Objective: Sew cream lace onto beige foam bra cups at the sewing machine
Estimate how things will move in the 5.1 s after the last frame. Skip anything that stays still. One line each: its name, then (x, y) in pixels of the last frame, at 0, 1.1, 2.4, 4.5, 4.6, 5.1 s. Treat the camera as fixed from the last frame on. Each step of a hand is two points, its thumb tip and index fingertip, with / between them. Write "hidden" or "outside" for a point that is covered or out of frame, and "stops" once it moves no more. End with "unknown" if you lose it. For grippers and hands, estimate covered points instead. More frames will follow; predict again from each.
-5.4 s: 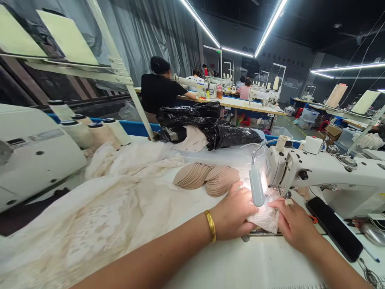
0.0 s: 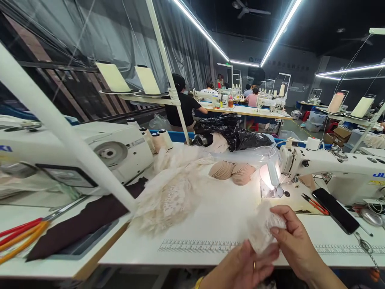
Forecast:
cream lace piece: (265, 228) (250, 222) (252, 234) (262, 202) (262, 202) (265, 200)
beige foam bra cup: hidden (242, 174) (256, 231) (268, 197) stops
left hand: (254, 245)/(276, 241) (238, 179)/(239, 171) (263, 224)/(267, 211) (271, 196)/(266, 200) (271, 196)/(268, 199) (273, 194)/(271, 197)
right hand: (273, 228)/(272, 213) (267, 204)/(268, 208) (273, 218)/(269, 205) (282, 202)/(274, 202) stops

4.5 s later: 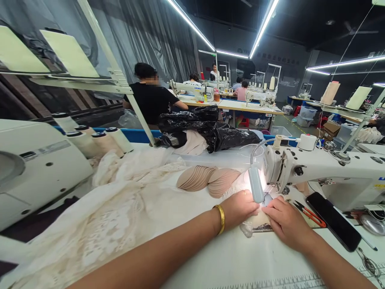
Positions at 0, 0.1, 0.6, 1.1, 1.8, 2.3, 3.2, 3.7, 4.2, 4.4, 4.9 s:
cream lace piece: (248, 217) (248, 218) (252, 214) (253, 212) (254, 211) (239, 212) (238, 266) (242, 264) (269, 284) (264, 256) (266, 249)
beige foam bra cup: (256, 210) (256, 210) (256, 211) (257, 211) (256, 209) (244, 218) (245, 271) (250, 267) (264, 274) (260, 229) (265, 222)
left hand: (259, 209)/(253, 214) (259, 209)/(255, 213) (262, 206)/(259, 210) (262, 204)/(259, 207) (259, 200)/(258, 202) outside/(267, 271) (231, 255)/(244, 237) (236, 245)/(247, 241) outside (247, 245)/(246, 251) (242, 236)/(250, 242)
right hand: (273, 216)/(263, 216) (273, 214)/(263, 215) (274, 212)/(265, 214) (273, 210)/(266, 213) (275, 212)/(264, 212) (256, 217)/(260, 202) (257, 277)/(269, 229) (259, 276)/(273, 228) (267, 249)/(262, 247) (272, 213)/(264, 222) (276, 212)/(266, 215)

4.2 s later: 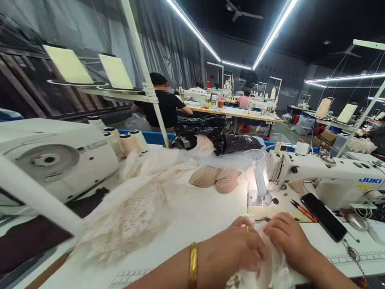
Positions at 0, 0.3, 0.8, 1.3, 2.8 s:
cream lace piece: (268, 261) (264, 243) (265, 238) (264, 239) (263, 214)
beige foam bra cup: (263, 253) (261, 221) (265, 216) (265, 217) (262, 205)
left hand: (253, 267)/(249, 272) (250, 234)/(249, 237) (245, 227)/(252, 231) (246, 226)/(253, 231) (251, 210)/(256, 210)
right hand: (267, 235)/(263, 234) (271, 208)/(264, 216) (275, 209)/(265, 211) (276, 209)/(267, 211) (280, 199)/(274, 198)

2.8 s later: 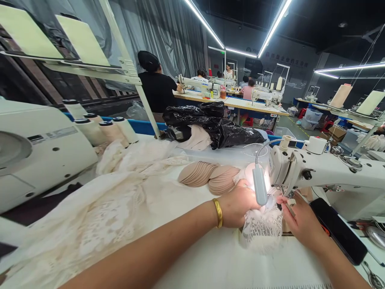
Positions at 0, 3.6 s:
cream lace piece: (263, 222) (262, 204)
beige foam bra cup: (262, 210) (259, 200)
left hand: (250, 216)/(255, 217) (248, 207)/(255, 212)

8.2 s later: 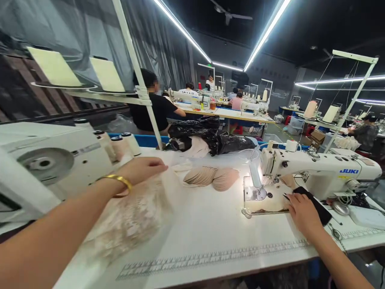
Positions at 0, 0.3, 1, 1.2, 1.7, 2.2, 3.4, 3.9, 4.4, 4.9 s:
cream lace piece: (171, 163) (186, 179) (233, 232) (226, 225) (238, 235) (234, 240) (230, 227) (238, 246) (250, 204) (251, 206)
beige foam bra cup: hidden hidden hidden hidden hidden hidden (225, 177) (235, 233) (250, 197) (252, 203)
orange-handled scissors: (292, 201) (289, 201) (239, 227) (259, 218) (296, 216) stops
right hand: (290, 205)/(286, 204) (290, 201)/(287, 205) (246, 224)/(243, 233) (263, 221)/(262, 227) (259, 219)/(253, 218) (239, 216)/(237, 210) (244, 202)/(247, 211) (249, 222)/(251, 215) (256, 209)/(256, 200) (262, 205)/(254, 211)

